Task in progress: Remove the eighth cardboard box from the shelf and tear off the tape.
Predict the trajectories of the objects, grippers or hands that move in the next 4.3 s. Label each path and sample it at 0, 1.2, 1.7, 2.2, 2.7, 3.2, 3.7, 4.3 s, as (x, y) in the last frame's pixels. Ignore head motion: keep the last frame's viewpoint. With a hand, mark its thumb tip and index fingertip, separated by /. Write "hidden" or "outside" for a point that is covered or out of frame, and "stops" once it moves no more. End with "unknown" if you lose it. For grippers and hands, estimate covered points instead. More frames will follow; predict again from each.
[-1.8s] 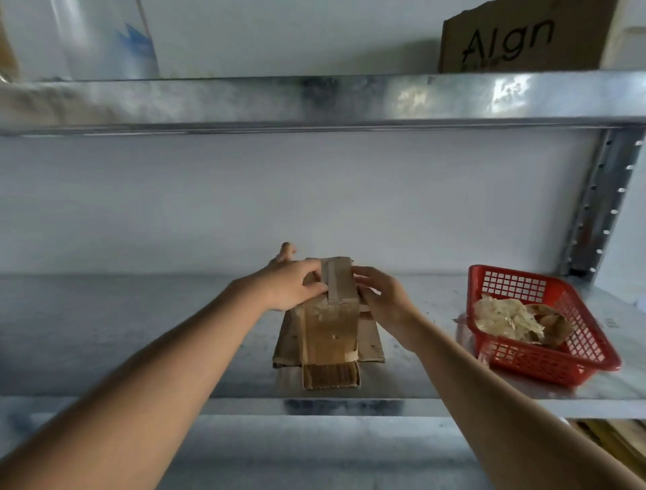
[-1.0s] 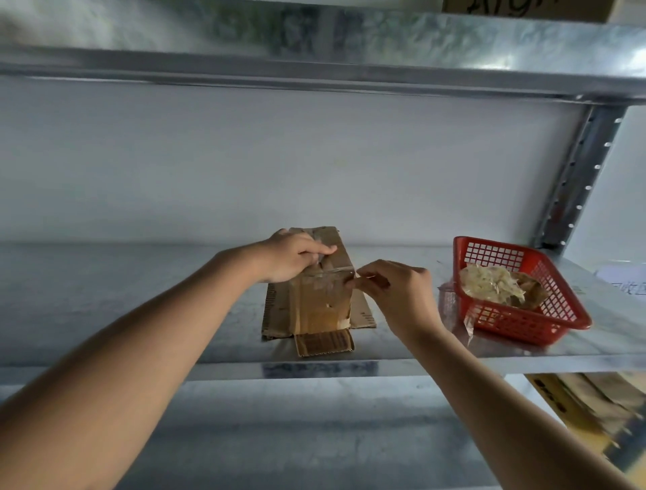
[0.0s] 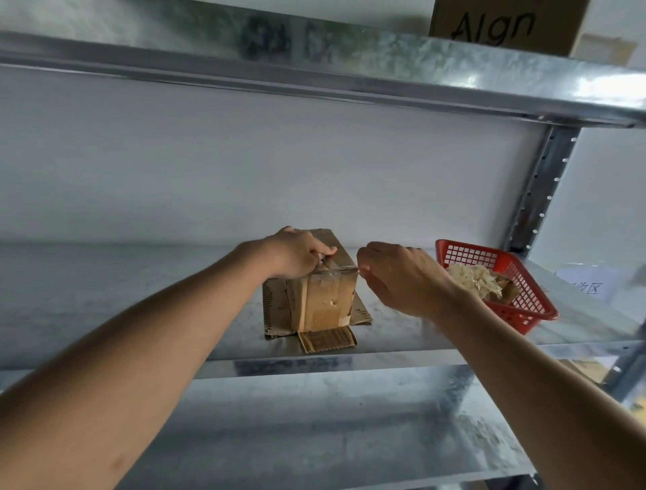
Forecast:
small cardboard box with white label: (319, 293) (321, 288) (312, 290) (319, 284) (317, 286) (310, 286) (322, 281) (373, 287)
left hand: (311, 249)/(335, 248) (329, 249)/(336, 251) (332, 251)/(320, 243) (321, 242)/(329, 242) (322, 243)/(336, 243) (325, 245)/(335, 244) (325, 240)/(335, 240) (380, 245)/(387, 246)
right hand: (363, 264)/(361, 263) (348, 255)/(359, 244) (324, 270)/(320, 264) (332, 266)/(341, 251) (352, 271)/(342, 272) (326, 279)/(323, 278) (335, 284)/(336, 263) (460, 269)/(460, 269)

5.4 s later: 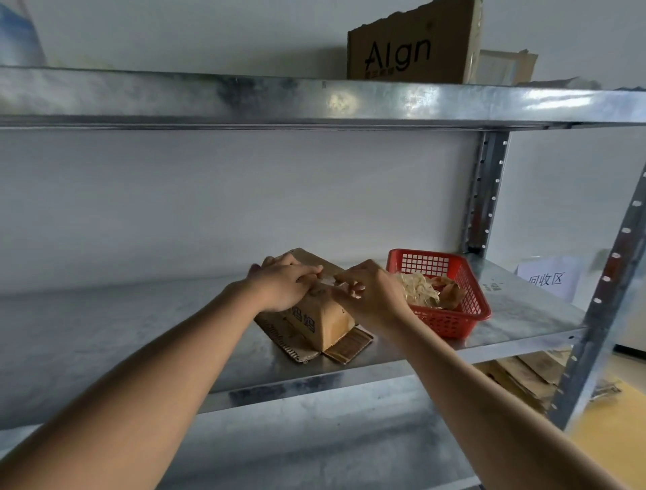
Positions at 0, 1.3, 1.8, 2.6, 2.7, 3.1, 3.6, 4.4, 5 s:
small cardboard box with white label: (313, 308) (298, 317) (298, 316) (299, 314) (300, 314) (298, 315) (296, 320) (300, 318) (284, 319)
strip of packing tape: (327, 280) (312, 284) (321, 279) (326, 278) (325, 276) (319, 278) (305, 284) (314, 278) (286, 278)
left hand: (316, 269)/(323, 266) (303, 279)/(306, 264) (304, 276)/(308, 262) (303, 273)/(309, 264) (302, 274)/(310, 266) (299, 277)/(312, 270) (296, 274)/(310, 282) (295, 270)/(311, 266) (304, 296)/(289, 284)
right hand: (327, 287)/(332, 278) (316, 296)/(323, 277) (332, 275)/(333, 274) (345, 291)/(347, 285) (345, 273)/(348, 267) (327, 260)/(327, 261) (311, 271)/(306, 273) (324, 266)/(323, 268) (300, 273)/(298, 272)

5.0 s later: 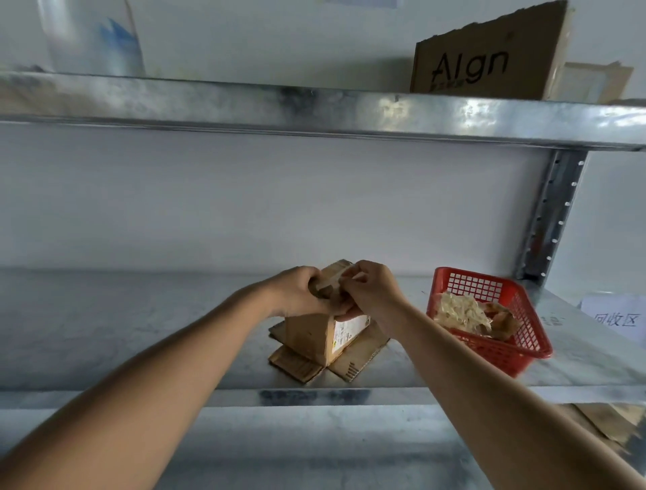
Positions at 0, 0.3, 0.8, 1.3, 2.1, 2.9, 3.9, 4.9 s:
small cardboard box with white label: (325, 326) (326, 322) (328, 322) (327, 319) (311, 313) (359, 313) (373, 312) (350, 310)
strip of packing tape: (331, 286) (348, 276) (342, 270) (345, 278) (402, 264) (446, 284) (451, 311) hidden
left hand: (349, 307)/(332, 292) (326, 299)/(323, 272) (336, 289)/(335, 283) (326, 294)/(329, 274) (325, 294)/(334, 277) (379, 289)/(383, 272) (393, 290)/(393, 272) (332, 271)/(326, 273)
right hand: (344, 282)/(343, 281) (370, 266)/(367, 267) (357, 257)/(351, 256) (348, 272)/(352, 274) (408, 247)/(414, 239) (444, 288)/(441, 282) (449, 313)/(443, 309) (378, 288)/(391, 275)

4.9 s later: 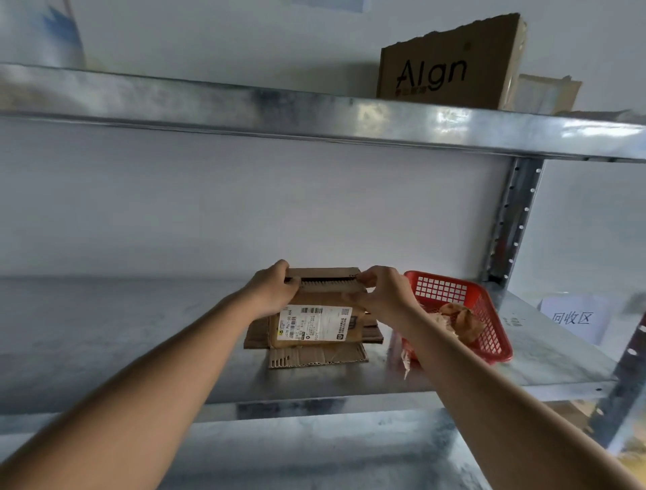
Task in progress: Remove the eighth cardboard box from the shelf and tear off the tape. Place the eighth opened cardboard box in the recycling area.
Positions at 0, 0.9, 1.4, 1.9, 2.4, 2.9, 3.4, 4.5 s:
small cardboard box with white label: (316, 316) (308, 294) (306, 297) (305, 291) (318, 294) (297, 291) (284, 297) outside
left hand: (298, 276)/(292, 278) (285, 259)/(279, 250) (306, 306)/(266, 245) (276, 270)/(282, 260) (283, 322)/(284, 265) (285, 273)/(239, 252) (266, 271)/(241, 244) (463, 471)/(442, 382)
right hand: (344, 294)/(357, 280) (350, 289)/(353, 286) (331, 297)/(353, 267) (334, 291)/(353, 255) (383, 265)/(374, 266) (382, 239)/(371, 247) (324, 289)/(347, 255) outside

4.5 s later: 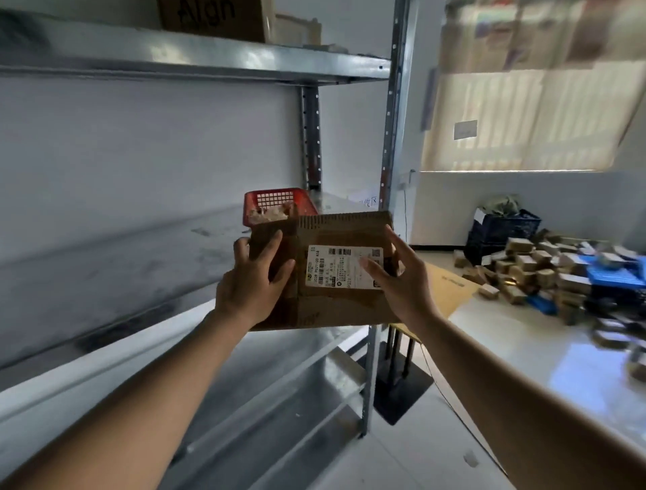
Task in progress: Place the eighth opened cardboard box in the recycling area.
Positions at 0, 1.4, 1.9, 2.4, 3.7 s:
small cardboard box with white label: (321, 271) (477, 269) (441, 246) (399, 247) (381, 263)
left hand: (292, 260)/(275, 231) (446, 253)/(438, 241) (420, 243)/(409, 234) (385, 249)/(374, 243) (379, 269)/(374, 259)
right hand: (363, 262)/(387, 225) (498, 265)/(506, 253) (454, 241)/(454, 230) (410, 239)/(408, 230) (386, 263)/(379, 258)

